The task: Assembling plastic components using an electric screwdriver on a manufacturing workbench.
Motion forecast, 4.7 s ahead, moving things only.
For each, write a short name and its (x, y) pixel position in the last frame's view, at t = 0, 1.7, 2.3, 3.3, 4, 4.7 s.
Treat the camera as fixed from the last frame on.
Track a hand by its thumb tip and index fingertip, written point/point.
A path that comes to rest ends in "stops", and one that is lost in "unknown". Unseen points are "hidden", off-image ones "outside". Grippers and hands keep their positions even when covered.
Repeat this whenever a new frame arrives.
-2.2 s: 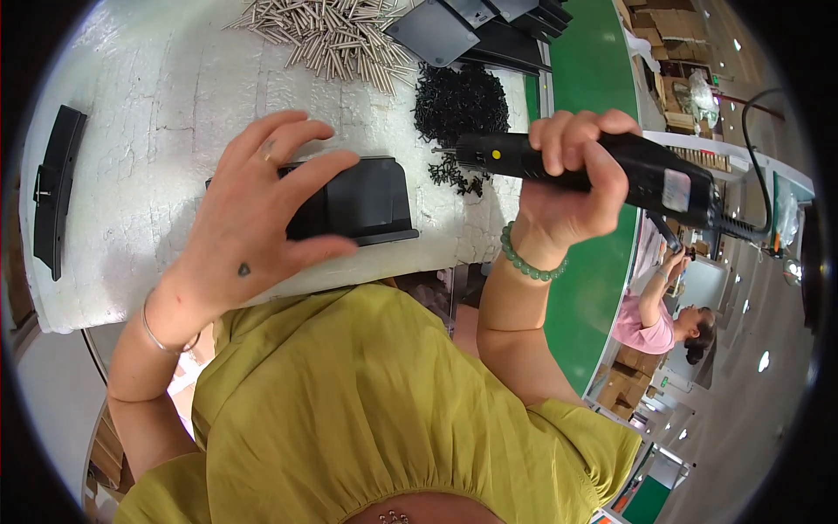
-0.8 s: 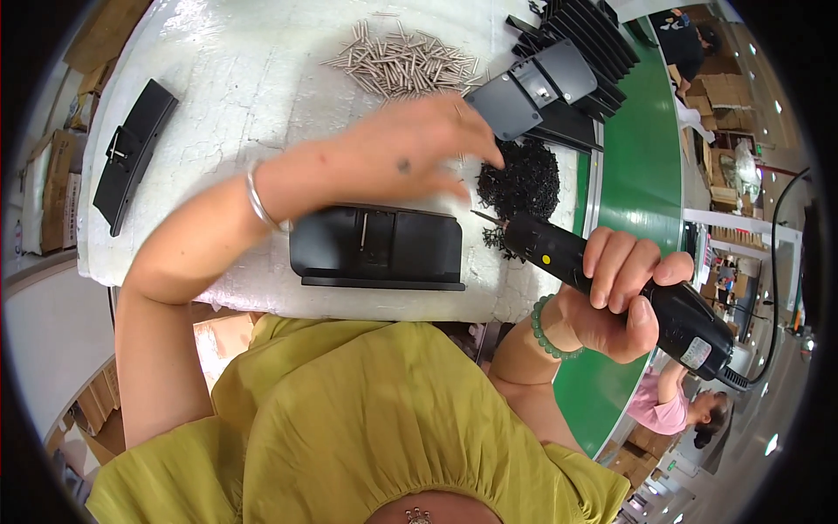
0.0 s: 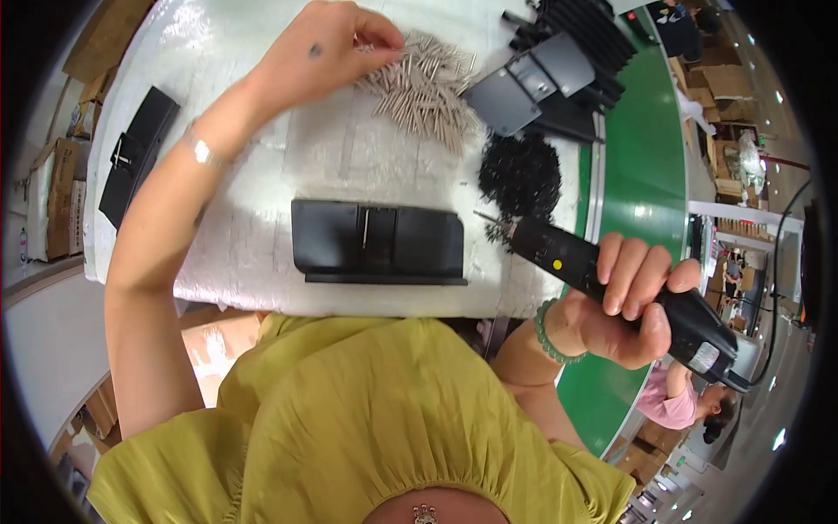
black electric screwdriver: (622, 291) (481, 259) (607, 207) (611, 292) (598, 291) (568, 273)
black plastic housing with lip: (378, 242) (378, 255) (391, 244) (362, 236) stops
left hand: (390, 54)/(393, 47) (370, 227)/(366, 225) (374, 255)/(380, 219) (447, 213)/(445, 198) (401, 131)/(406, 124) (343, 171)/(350, 162)
right hand: (658, 320)/(687, 281) (461, 298)/(500, 239) (628, 203)/(644, 149) (663, 363)/(707, 306) (629, 332)/(673, 280) (617, 323)/(655, 262)

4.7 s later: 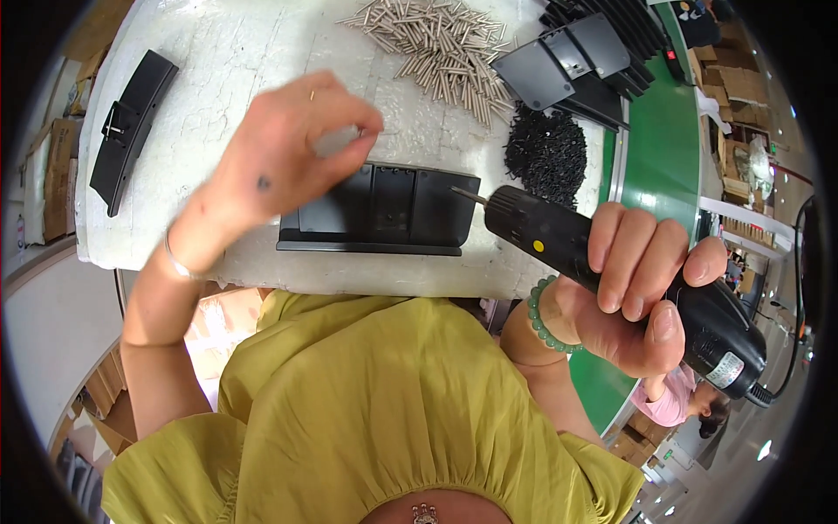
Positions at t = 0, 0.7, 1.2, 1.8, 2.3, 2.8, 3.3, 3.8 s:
black electric screwdriver: (622, 271) (553, 227) (534, 228) (515, 207) (664, 195) (655, 228) (664, 269) (667, 291)
black plastic housing with lip: (380, 210) (381, 218) (381, 221) (395, 221) (399, 214) (408, 230) (384, 235) (384, 235)
left hand: (362, 136)/(372, 126) (352, 194)/(361, 182) (356, 193)/(359, 187) (375, 213)/(356, 217) (387, 247)/(404, 185) (393, 255)/(428, 192) (501, 184)/(517, 167) (507, 188)/(512, 177)
right hand: (666, 329)/(708, 271) (583, 289)/(628, 186) (557, 293)/(597, 194) (457, 262)/(511, 167) (684, 197)/(713, 144) (653, 215)/(672, 179) (689, 286)/(724, 242) (705, 346)/(746, 304)

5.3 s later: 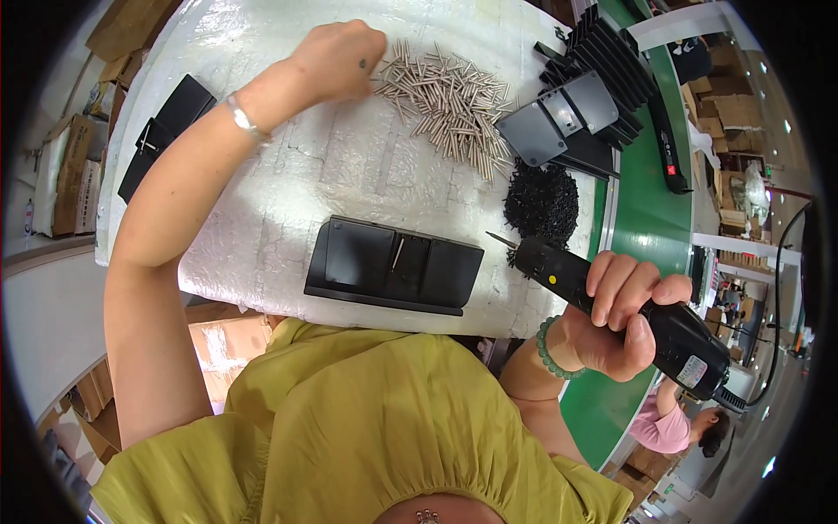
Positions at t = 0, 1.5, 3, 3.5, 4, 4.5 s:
black electric screwdriver: (618, 308) (545, 302) (621, 264) (615, 255) (627, 271) (630, 272)
black plastic housing with lip: (395, 266) (407, 277) (184, 115) (166, 133) stops
flat dark grey plastic plate: (558, 117) (558, 117) (558, 117) (558, 117) (567, 43) (489, 7)
left hand: (355, 70)/(355, 68) (402, 244)/(402, 240) (186, 124)/(162, 89) (485, 125)/(501, 57) (559, 60)/(575, 12) (499, 22)/outside
right hand: (639, 327)/(665, 291) (513, 341)/(558, 295) (660, 275)/(671, 237) (588, 281)/(591, 237) (602, 295)/(605, 260) (603, 297)/(620, 267)

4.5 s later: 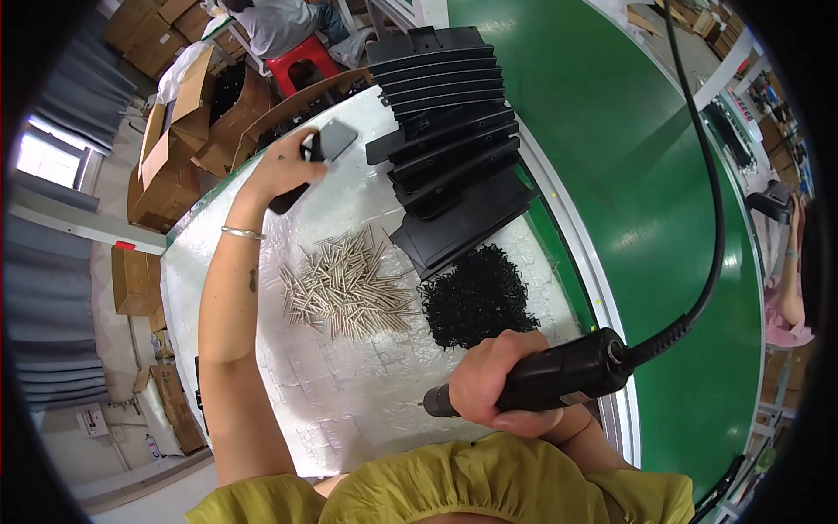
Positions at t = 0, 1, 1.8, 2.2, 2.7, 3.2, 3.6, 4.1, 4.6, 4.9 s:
black electric screwdriver: (530, 380) (527, 357) (532, 425) (547, 400) (566, 423) (531, 469) (488, 499) (513, 480) (470, 482) (384, 493)
flat dark grey plastic plate: (312, 166) (302, 221) (302, 221) (302, 221) (302, 221) (302, 221) hidden hidden hidden hidden
black plastic housing with lip: hidden (415, 132) (399, 418) (399, 422) (401, 438) (401, 438) (401, 438) (401, 438) (401, 438) (387, 431)
small silver metal pins: hidden hidden hidden hidden hidden hidden hidden hidden (334, 383) (361, 414)
left hand: (328, 172)/(320, 137) (382, 184)/(365, 145) (402, 447)/(376, 408) (402, 428)/(391, 398) (463, 349)/(465, 339) (433, 370)/(449, 366) (414, 377)/(433, 380) (364, 296)/(365, 292) (341, 384)/(341, 380) (355, 418)/(353, 416)
right hand: (492, 430)/(490, 402) (494, 406)/(483, 364) (531, 423)/(535, 386) (539, 394)/(546, 357) (592, 436)/(614, 398) outside/(589, 521) outside (541, 521)/(553, 513) (495, 523)/(499, 509) (399, 523)/(384, 511)

